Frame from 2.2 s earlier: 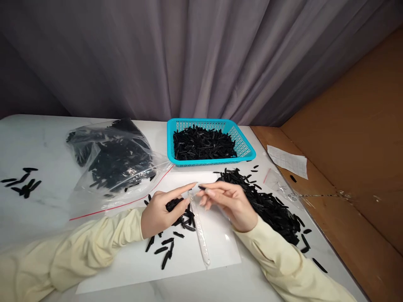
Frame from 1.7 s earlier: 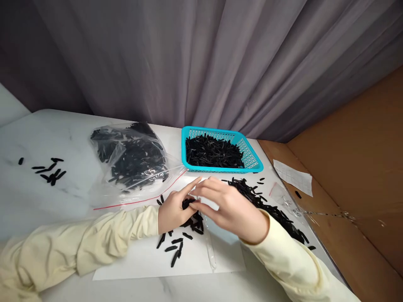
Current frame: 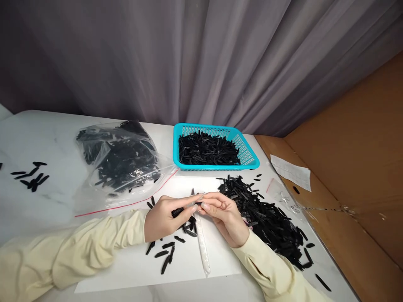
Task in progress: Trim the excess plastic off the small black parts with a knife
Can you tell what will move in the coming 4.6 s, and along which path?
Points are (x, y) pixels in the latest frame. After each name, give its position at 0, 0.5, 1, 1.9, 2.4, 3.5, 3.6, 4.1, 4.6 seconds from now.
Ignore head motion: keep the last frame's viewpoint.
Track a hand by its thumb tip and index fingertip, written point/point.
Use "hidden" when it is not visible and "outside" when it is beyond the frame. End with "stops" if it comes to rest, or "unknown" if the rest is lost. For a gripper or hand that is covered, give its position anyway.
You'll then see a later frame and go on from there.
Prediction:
small black plastic part: (199, 204) (200, 203) (203, 201) (201, 201) (198, 202) (201, 204) (201, 204) (199, 204) (216, 154)
handful of black plastic parts: (177, 212) (177, 212) (178, 218) (179, 221) (178, 212) (177, 216) (177, 216) (177, 216) (173, 197)
left hand: (193, 207)/(203, 196) (193, 206)/(205, 197) (194, 211)/(209, 200) (195, 214)/(209, 202) (195, 206)/(203, 194) (194, 209)/(207, 197) (193, 209)/(206, 197) (193, 209)/(205, 196) (187, 189)/(191, 177)
right hand: (203, 206)/(204, 197) (205, 203)/(204, 200) (208, 198)/(207, 195) (205, 207)/(200, 196) (203, 205)/(200, 200) (208, 199)/(199, 212) (208, 199)/(200, 211) (206, 205)/(200, 206) (218, 157)/(218, 150)

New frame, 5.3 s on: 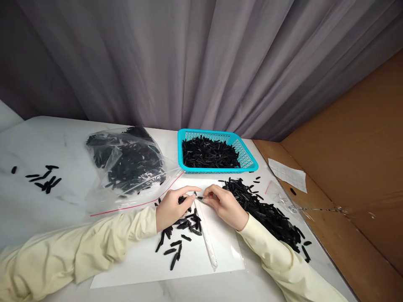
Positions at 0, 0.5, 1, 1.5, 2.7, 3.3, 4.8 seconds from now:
handful of black plastic parts: (182, 200) (184, 207) (184, 208) stops
left hand: (195, 196)/(202, 190) (199, 203)/(205, 194) (199, 203)/(206, 200) (199, 203)/(206, 200) (199, 205)/(209, 198) (200, 205)/(209, 198) (188, 210)/(199, 180)
right hand: (205, 198)/(205, 200) (210, 200)/(209, 199) (211, 201)/(209, 204) (213, 196)/(206, 207) (214, 200)/(205, 209) (212, 202)/(205, 208) (186, 207)/(181, 210)

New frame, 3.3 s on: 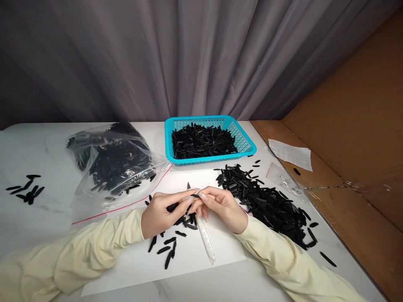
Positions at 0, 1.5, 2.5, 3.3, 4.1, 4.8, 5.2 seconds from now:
small black plastic part: hidden (173, 201) (197, 196) stops
left hand: (190, 200)/(200, 191) (180, 205)/(189, 171) (192, 201)/(198, 186) (191, 202)/(200, 196) (191, 201)/(197, 198) (192, 203)/(198, 200) (190, 198)/(195, 197)
right hand: (201, 195)/(196, 202) (171, 204)/(167, 208) (200, 201)/(194, 191) (197, 207)/(202, 181) (198, 204)/(203, 186) stops

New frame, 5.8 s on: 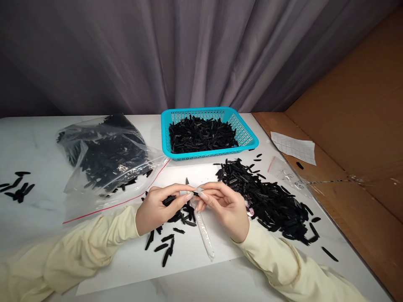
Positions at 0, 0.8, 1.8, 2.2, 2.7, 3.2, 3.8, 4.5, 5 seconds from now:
left hand: (189, 194)/(195, 192) (186, 193)/(187, 189) (189, 197)/(200, 188) (188, 196)/(198, 187) (186, 197)/(196, 191) (187, 197)/(197, 190) (186, 197)/(196, 188) (186, 197)/(196, 188) (187, 198)/(199, 189)
right hand: (203, 195)/(201, 191) (198, 201)/(191, 187) (202, 192)/(198, 194) (202, 191)/(203, 198) (205, 186)/(201, 196) (202, 192)/(201, 197) (199, 199)/(199, 191) (198, 200)/(201, 189) (200, 195)/(200, 193)

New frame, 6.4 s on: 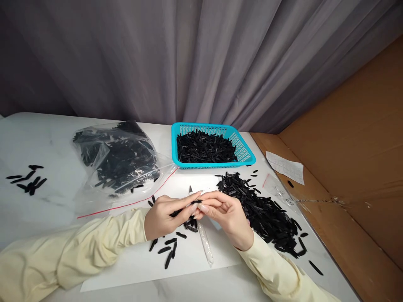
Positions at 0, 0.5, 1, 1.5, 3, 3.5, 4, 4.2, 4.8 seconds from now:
small black plastic part: (197, 201) (196, 203) (213, 165) hidden hidden hidden hidden hidden hidden
left hand: (193, 206)/(207, 192) (192, 208)/(206, 192) (191, 207)/(199, 181) (190, 209)/(198, 184) (194, 205)/(204, 196) (195, 206)/(203, 199) (194, 203)/(200, 194) (196, 206)/(205, 198) (193, 204)/(204, 200)
right hand: (201, 206)/(198, 200) (201, 208)/(199, 200) (217, 166)/(215, 163) (195, 211)/(182, 210) (205, 206)/(203, 202) (208, 205)/(204, 206) (209, 202)/(210, 206) (207, 203)/(211, 206) (208, 203)/(207, 202)

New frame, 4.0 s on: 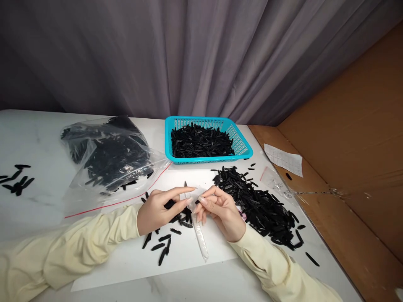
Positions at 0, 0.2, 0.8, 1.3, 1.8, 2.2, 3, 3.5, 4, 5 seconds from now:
small black plastic part: (198, 201) (196, 197) (196, 199) (194, 200) (194, 201) (194, 201) (194, 201) (194, 202) (194, 202) (207, 185)
handful of black plastic parts: (169, 204) (171, 207) (168, 207) (167, 208) (167, 208) (167, 209) (168, 210) (169, 213) (170, 212) (171, 206)
left hand: (187, 199)/(194, 189) (189, 202)/(198, 193) (186, 200)/(197, 196) (186, 200)/(194, 198) (187, 200)/(195, 199) (187, 200)/(197, 197) (186, 201)/(198, 195) (187, 205)/(201, 197) (186, 205)/(202, 195) (185, 199)/(195, 190)
right hand: (202, 197)/(204, 201) (201, 198)/(205, 202) (201, 199)/(200, 197) (199, 199)/(196, 209) (200, 199)/(196, 212) (200, 201)/(196, 209) (200, 204)/(195, 207) (200, 205)/(193, 204) (200, 204)/(196, 203) (211, 187)/(211, 184)

